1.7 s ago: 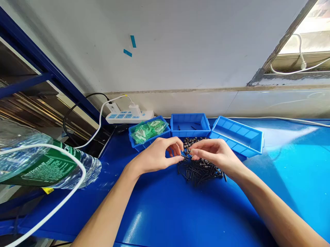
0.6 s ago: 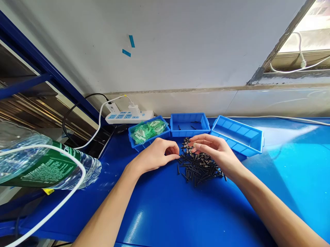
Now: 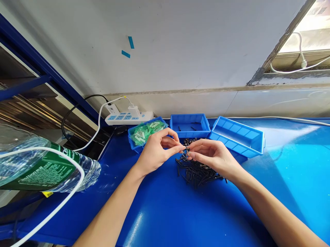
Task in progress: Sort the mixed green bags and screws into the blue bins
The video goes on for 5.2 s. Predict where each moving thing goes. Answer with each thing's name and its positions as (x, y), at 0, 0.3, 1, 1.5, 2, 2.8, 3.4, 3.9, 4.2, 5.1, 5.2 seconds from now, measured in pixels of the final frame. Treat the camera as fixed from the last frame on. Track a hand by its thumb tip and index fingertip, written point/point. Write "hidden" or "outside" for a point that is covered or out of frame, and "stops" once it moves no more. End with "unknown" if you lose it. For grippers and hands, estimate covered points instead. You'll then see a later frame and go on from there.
black screw: hidden hidden hidden (183, 151) (193, 151) hidden hidden hidden hidden hidden hidden
black screw: hidden hidden hidden hidden hidden hidden hidden hidden (180, 156) (194, 146) hidden
left hand: (192, 148)/(177, 143) (189, 152)/(184, 150) (177, 155)/(176, 160) (181, 150)/(181, 153) (178, 161)/(181, 160) (180, 155)/(179, 157) (183, 156)/(183, 143) (177, 161)/(178, 165) (179, 155)/(179, 158) (181, 170)/(180, 163) (177, 169)/(178, 166)
right hand: (186, 156)/(185, 152) (189, 154)/(188, 153) (198, 142)/(192, 130) (184, 156)/(185, 155) (192, 150)/(192, 149) (192, 147)/(191, 138) (185, 159)/(182, 155) (196, 144)/(196, 122) (193, 146)/(191, 134) (194, 146)/(191, 137) (197, 142)/(197, 124)

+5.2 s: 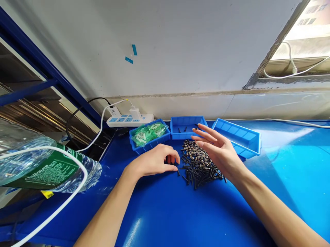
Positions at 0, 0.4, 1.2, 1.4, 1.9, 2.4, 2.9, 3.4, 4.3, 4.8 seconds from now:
black screw: hidden (179, 164) (183, 150) (187, 152) hidden hidden hidden hidden hidden hidden
black screw: hidden hidden hidden hidden hidden hidden (186, 176) (183, 150) hidden hidden
left hand: (178, 170)/(178, 166) (175, 163)/(175, 168) (183, 151)/(180, 150) (188, 155)/(181, 151) (181, 177)/(182, 172) (182, 177)/(186, 171) (182, 174)/(184, 177) (181, 149)/(180, 153) (181, 157)/(187, 157) (179, 159)/(181, 161)
right hand: (196, 142)/(196, 126) (198, 140)/(195, 126) (188, 151)/(185, 145) (187, 154)/(185, 151) (197, 142)/(198, 125) (197, 141)/(196, 129) (198, 141)/(196, 130) (190, 150)/(188, 142) (198, 140)/(197, 123) (200, 139)/(196, 130)

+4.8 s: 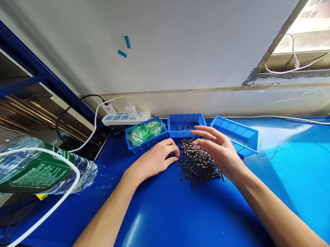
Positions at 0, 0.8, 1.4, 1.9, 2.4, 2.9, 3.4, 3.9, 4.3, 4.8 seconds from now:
black screw: (180, 158) (186, 152) hidden hidden hidden hidden hidden hidden hidden hidden
black screw: hidden hidden hidden hidden hidden hidden hidden hidden (179, 158) (182, 150)
left hand: (177, 158)/(178, 159) (179, 156)/(182, 150) (175, 153)/(177, 155) (184, 154)/(181, 149) (179, 163)/(180, 163) (177, 158)/(177, 161) (181, 155)/(178, 149) (177, 160)/(180, 160) (176, 157)/(175, 161) (180, 150)/(182, 152)
right hand: (197, 138)/(194, 128) (187, 153)/(184, 150) (191, 145)/(188, 135) (184, 157)/(180, 155) (195, 141)/(193, 126) (192, 145)/(189, 140) (183, 159)/(181, 153) (193, 143)/(194, 120) (193, 143)/(191, 129) (189, 148)/(186, 139)

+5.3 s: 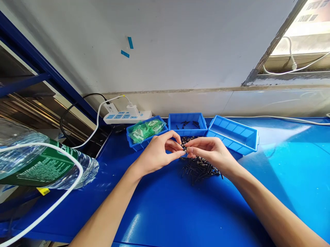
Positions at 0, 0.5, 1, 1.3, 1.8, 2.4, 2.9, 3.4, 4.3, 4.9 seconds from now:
black screw: hidden (184, 160) (182, 151) (184, 152) (187, 153) hidden hidden hidden hidden hidden
black screw: hidden hidden hidden hidden hidden (181, 162) (183, 146) hidden hidden hidden
black screw: hidden hidden hidden hidden hidden (178, 170) (178, 170) (178, 163) (179, 151) (184, 150)
left hand: (186, 154)/(180, 147) (180, 161)/(179, 163) (182, 152)/(178, 155) (184, 153)/(180, 157) (183, 155)/(181, 156) (178, 162)/(180, 162) (181, 147)/(181, 149) (182, 175)/(180, 168) (176, 151)/(180, 151) (185, 151)/(182, 143)
right hand: (186, 151)/(184, 149) (192, 140)/(191, 127) (187, 148)/(185, 144) (185, 153)/(181, 149) (187, 153)/(187, 155) (195, 138)/(190, 130) (185, 152)/(183, 147) (194, 140)/(194, 123) (191, 142)/(189, 135) (186, 152)/(184, 151)

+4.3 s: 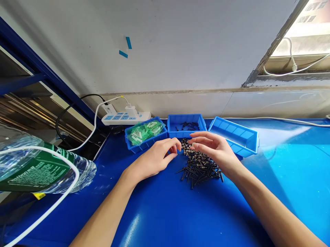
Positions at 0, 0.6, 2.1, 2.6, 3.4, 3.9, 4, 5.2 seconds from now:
black screw: hidden hidden (176, 166) (176, 166) (178, 160) (178, 156) (180, 152) hidden
left hand: (175, 153)/(179, 153) (185, 154)/(181, 145) (177, 154)/(178, 158) (181, 152)/(180, 151) (184, 167)/(178, 161) (176, 156)/(176, 160) (178, 153)/(177, 156) (186, 168)/(185, 164)
right hand: (191, 145)/(189, 138) (185, 155)/(183, 154) (196, 142)/(191, 135) (192, 146)/(188, 139) (194, 141)/(192, 133) (195, 140)/(192, 130) (194, 142)/(191, 133) (197, 139)/(193, 129)

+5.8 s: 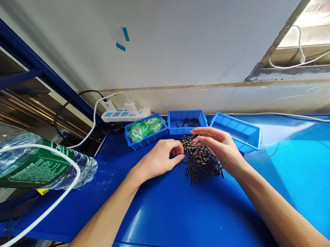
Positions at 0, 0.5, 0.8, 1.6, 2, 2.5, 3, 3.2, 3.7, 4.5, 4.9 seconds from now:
black screw: (184, 155) (186, 145) (189, 147) hidden hidden hidden hidden hidden hidden hidden hidden
black screw: hidden hidden hidden (182, 155) (186, 144) (190, 147) hidden hidden hidden hidden hidden
black screw: hidden hidden hidden hidden hidden (173, 178) (173, 178) (175, 178) (185, 146) hidden hidden
left hand: (183, 156)/(182, 158) (186, 144)/(183, 147) (188, 149)/(184, 150) (181, 157)/(181, 157) (189, 148)/(182, 147) (192, 150)/(185, 150) (169, 173)/(176, 177) (171, 176)/(175, 180) (184, 146)/(180, 145) (180, 152)/(181, 153) (186, 157)/(187, 155)
right hand: (196, 136)/(192, 132) (186, 151)/(186, 146) (191, 147)/(190, 147) (198, 135)/(196, 129) (188, 148)/(187, 144) (190, 147)/(189, 146) (198, 133)/(195, 123) (198, 134)/(194, 127) (187, 149)/(185, 146) (195, 134)/(198, 114) (197, 134)/(195, 124)

